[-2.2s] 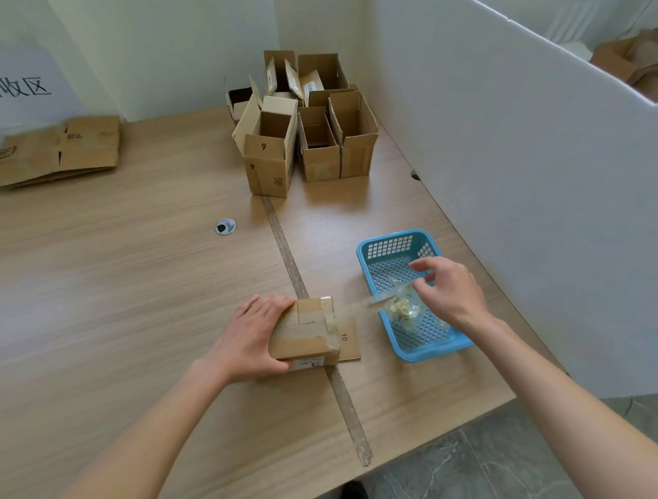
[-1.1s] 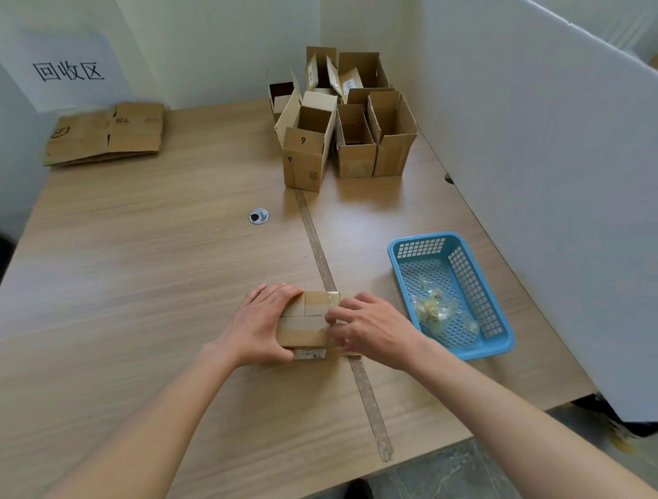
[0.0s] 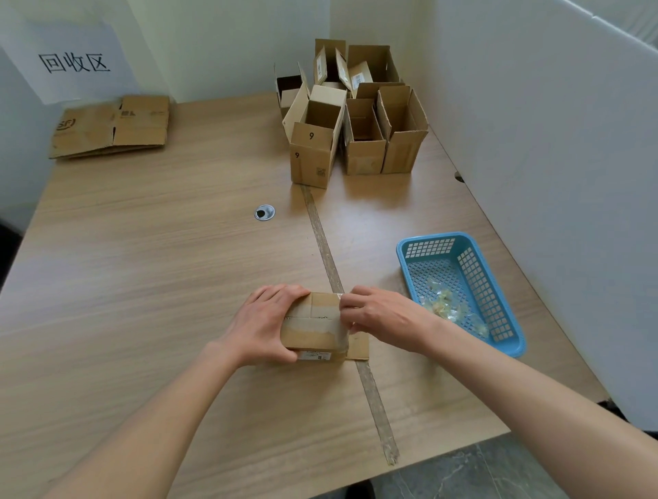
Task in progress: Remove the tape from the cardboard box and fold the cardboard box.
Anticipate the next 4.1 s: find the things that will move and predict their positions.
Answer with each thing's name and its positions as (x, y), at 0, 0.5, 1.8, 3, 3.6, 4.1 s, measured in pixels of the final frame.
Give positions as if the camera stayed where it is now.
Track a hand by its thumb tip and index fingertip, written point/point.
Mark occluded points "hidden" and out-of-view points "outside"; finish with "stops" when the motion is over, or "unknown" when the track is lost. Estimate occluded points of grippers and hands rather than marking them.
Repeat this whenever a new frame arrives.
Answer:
small cardboard box marked 10: (313, 326) (313, 325) (312, 321) (316, 326) (318, 335) (328, 326)
long strip of clear tape: (340, 319) (341, 320) (343, 313) (345, 295) (361, 306) (439, 281)
left hand: (298, 357)/(308, 292) (298, 358)/(310, 292) (297, 353)/(311, 287) (299, 355)/(315, 290) (340, 374)/(324, 306) (357, 359)/(330, 299)
right hand: (345, 327)/(351, 326) (349, 333)/(345, 314) (348, 323)/(348, 313) (349, 292)/(342, 283) (367, 286)/(366, 289) (446, 291)/(453, 285)

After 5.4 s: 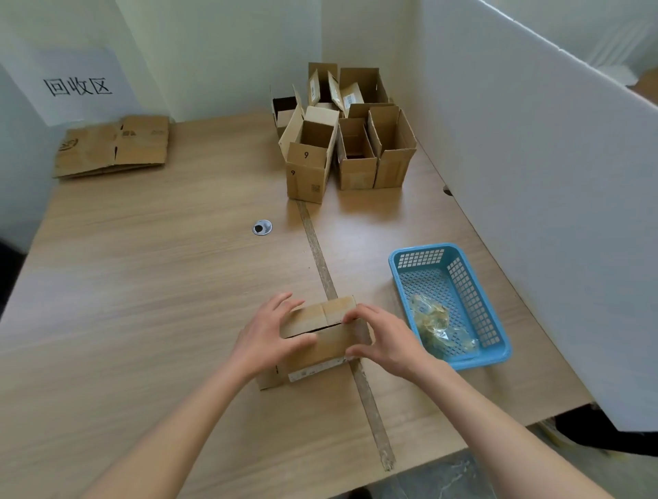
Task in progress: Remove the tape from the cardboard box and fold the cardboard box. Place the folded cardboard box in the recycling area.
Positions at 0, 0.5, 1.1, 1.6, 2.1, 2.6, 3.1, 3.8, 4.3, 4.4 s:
small cardboard box marked 10: (317, 340) (322, 347) (313, 310) (322, 335) (323, 335) (323, 333) (327, 332) (249, 326) outside outside
left hand: (316, 335)/(302, 297) (326, 348)/(294, 302) (269, 317)/(235, 275) (259, 391)/(273, 359) (325, 348)/(299, 326) (324, 340)/(301, 306) (318, 338)/(289, 309) (243, 343)/(185, 312) outside outside
right hand: (345, 354)/(346, 323) (354, 378)/(363, 366) (363, 307)/(367, 257) (379, 370)/(343, 360) (335, 336)/(345, 317) (334, 332)/(334, 301) (343, 329)/(347, 297) (278, 317)/(280, 283) outside outside

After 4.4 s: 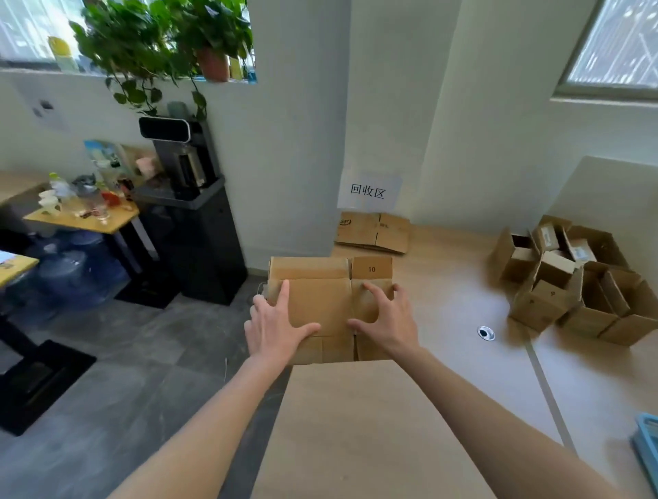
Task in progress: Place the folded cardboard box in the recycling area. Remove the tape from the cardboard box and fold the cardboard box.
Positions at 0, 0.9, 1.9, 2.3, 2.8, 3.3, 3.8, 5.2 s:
small cardboard box marked 10: (330, 310) (275, 222) (357, 216) (369, 227) stops
left hand: (322, 321)/(281, 277) (269, 228)/(247, 201) (349, 217)/(341, 202) (364, 226)/(354, 217) (368, 234)/(366, 225) (369, 231)/(366, 223) (363, 211)/(363, 199) (544, 356)/(535, 305)
right hand: (346, 321)/(365, 283) (285, 230)/(305, 208) (365, 224)/(378, 211) (378, 231)/(389, 223) (375, 233)/(381, 223) (376, 230)/(382, 222) (372, 219)/(384, 212) (649, 448)/outside

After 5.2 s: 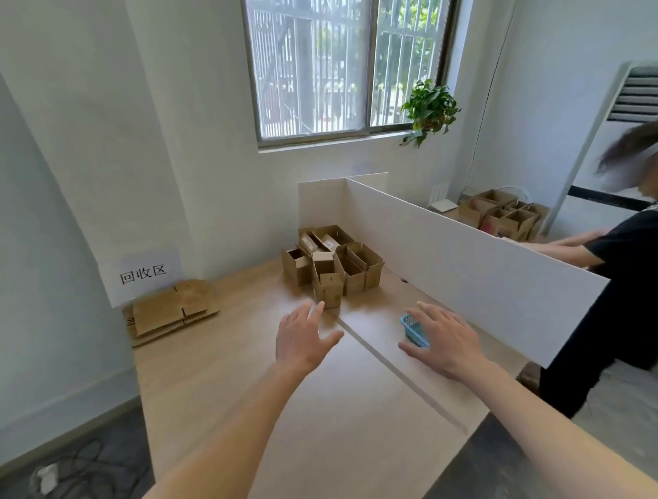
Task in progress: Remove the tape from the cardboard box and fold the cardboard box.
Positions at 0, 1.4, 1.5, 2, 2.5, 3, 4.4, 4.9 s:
cardboard box marked 9 with flower print: (327, 280) (318, 279) (316, 280) (314, 286) (318, 299) (345, 338) (366, 368) (365, 370)
left hand: (341, 327)/(320, 299) (341, 294)/(310, 289) (337, 294)/(308, 289) (324, 294)/(298, 287) (333, 310)/(302, 307) (344, 333)/(314, 333) (380, 354)/(370, 342) (381, 352)/(370, 346)
right hand: (398, 339)/(407, 305) (357, 313)/(353, 302) (357, 313)/(352, 302) (349, 305)/(347, 284) (348, 301)/(346, 291) (362, 323)/(364, 309) (397, 366)/(390, 357) (402, 357)/(406, 358)

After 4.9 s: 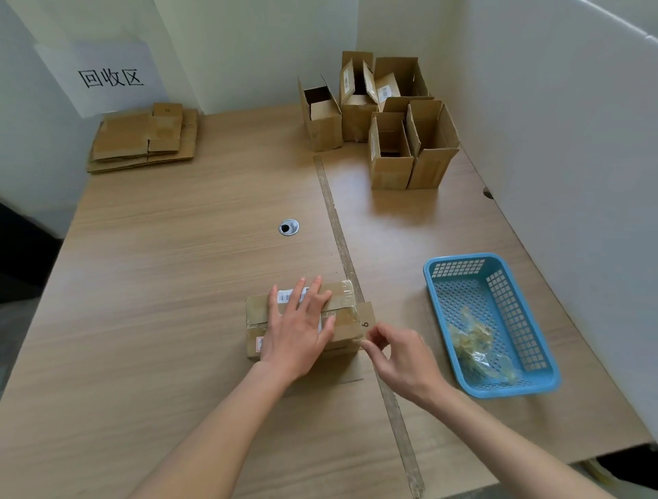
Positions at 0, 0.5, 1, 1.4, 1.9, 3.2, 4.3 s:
cardboard box marked 9 with flower print: (306, 323) (309, 326) (310, 336) (310, 341) (317, 337) (331, 331) (324, 319)
small piece of clear tape: (349, 291) (355, 302) (360, 295) (361, 320) (421, 301) (468, 327) hidden
left hand: (331, 314)/(326, 293) (339, 322)/(333, 298) (336, 334)/(336, 310) (335, 347)/(337, 320) (346, 340)/(343, 316) (360, 327)/(353, 306) (356, 330)/(340, 301)
right hand: (363, 341)/(369, 346) (356, 329)/(355, 311) (361, 296)/(361, 294) (365, 312)/(365, 313) (422, 310)/(416, 296) (466, 337)/(465, 322) (372, 346)/(379, 283)

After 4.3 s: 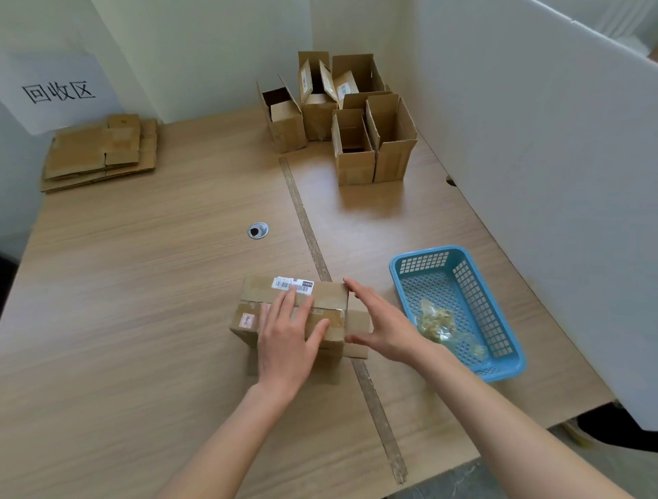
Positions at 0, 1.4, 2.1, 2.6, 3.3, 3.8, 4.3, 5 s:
cardboard box marked 9 with flower print: (294, 316) (288, 310) (288, 313) (287, 307) (297, 313) (299, 305) (302, 301) (303, 298)
left hand: (326, 323)/(309, 296) (319, 353)/(307, 289) (319, 352)/(308, 290) (320, 351)/(308, 290) (328, 365)/(319, 298) (339, 348)/(320, 290) (322, 338)/(323, 265) (331, 333)/(335, 270)
right hand: (344, 338)/(346, 275) (321, 353)/(333, 326) (315, 349)/(341, 291) (322, 337)/(333, 298) (331, 335)/(342, 298) (338, 341)/(352, 311) (332, 347)/(353, 299) (346, 320)/(353, 290)

